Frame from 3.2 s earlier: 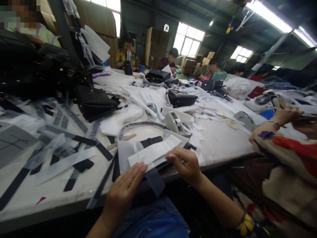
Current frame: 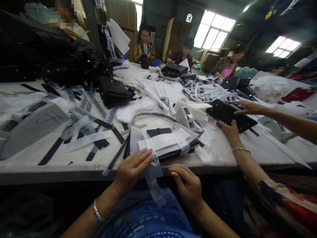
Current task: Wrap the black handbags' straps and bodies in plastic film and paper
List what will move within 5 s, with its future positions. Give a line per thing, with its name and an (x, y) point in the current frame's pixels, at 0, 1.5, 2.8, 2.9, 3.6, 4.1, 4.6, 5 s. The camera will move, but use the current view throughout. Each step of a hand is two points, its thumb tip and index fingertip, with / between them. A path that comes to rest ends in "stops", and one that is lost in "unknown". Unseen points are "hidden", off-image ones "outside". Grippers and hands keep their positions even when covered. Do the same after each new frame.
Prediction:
translucent plastic film strip: (155, 182) (154, 174) (158, 187) (159, 189) (155, 182) (152, 150) (152, 154) (150, 150)
left hand: (145, 163)/(154, 157) (146, 164)/(156, 156) (147, 162)/(153, 157) (147, 162)/(154, 158) (147, 162)/(153, 158) (143, 163)/(149, 158) (141, 159)/(150, 151) (140, 159)/(150, 149)
right hand: (172, 173)/(168, 174) (153, 195)/(149, 195) (157, 158)/(154, 156) (164, 163)/(156, 160) (164, 202)/(155, 199) (150, 146)/(147, 146) (145, 143)/(147, 129) (155, 130)/(156, 125)

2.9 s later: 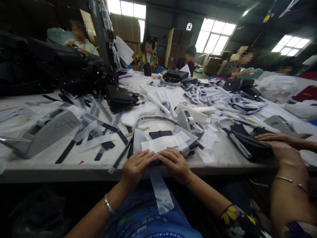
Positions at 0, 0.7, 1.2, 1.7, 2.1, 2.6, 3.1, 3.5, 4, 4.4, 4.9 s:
translucent plastic film strip: (159, 186) (155, 179) (153, 151) (154, 155) (152, 150) stops
left hand: (149, 162)/(155, 158) (148, 162)/(155, 158) (145, 162)/(151, 158) (143, 158)/(152, 151) (143, 159)/(151, 150) (145, 160)/(152, 150) (144, 161)/(151, 150) (145, 161)/(152, 148) (145, 161)/(152, 148) (144, 161)/(152, 152) (143, 158)/(151, 152)
right hand: (165, 163)/(157, 159) (163, 198)/(156, 195) (152, 147)/(149, 147) (147, 145)/(149, 132) (157, 132)/(157, 127) (191, 122)/(194, 126) (204, 116)/(202, 116) (206, 136)/(206, 140) (208, 140)/(208, 141) (176, 145)/(176, 146) (147, 143)/(151, 140)

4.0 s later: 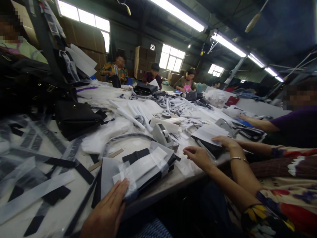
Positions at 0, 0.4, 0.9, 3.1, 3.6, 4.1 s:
black handbag wrapped in white paper: (138, 170) (138, 170) (138, 170) (138, 170) (135, 175) (125, 169)
translucent plastic film strip: (129, 181) (128, 181) (129, 181) (132, 183) (130, 188) hidden
right hand: (183, 151)/(183, 152) (155, 171)/(155, 170) (122, 172)/(126, 166) (118, 162)/(115, 163) (119, 180)/(107, 165) (112, 173)/(97, 161)

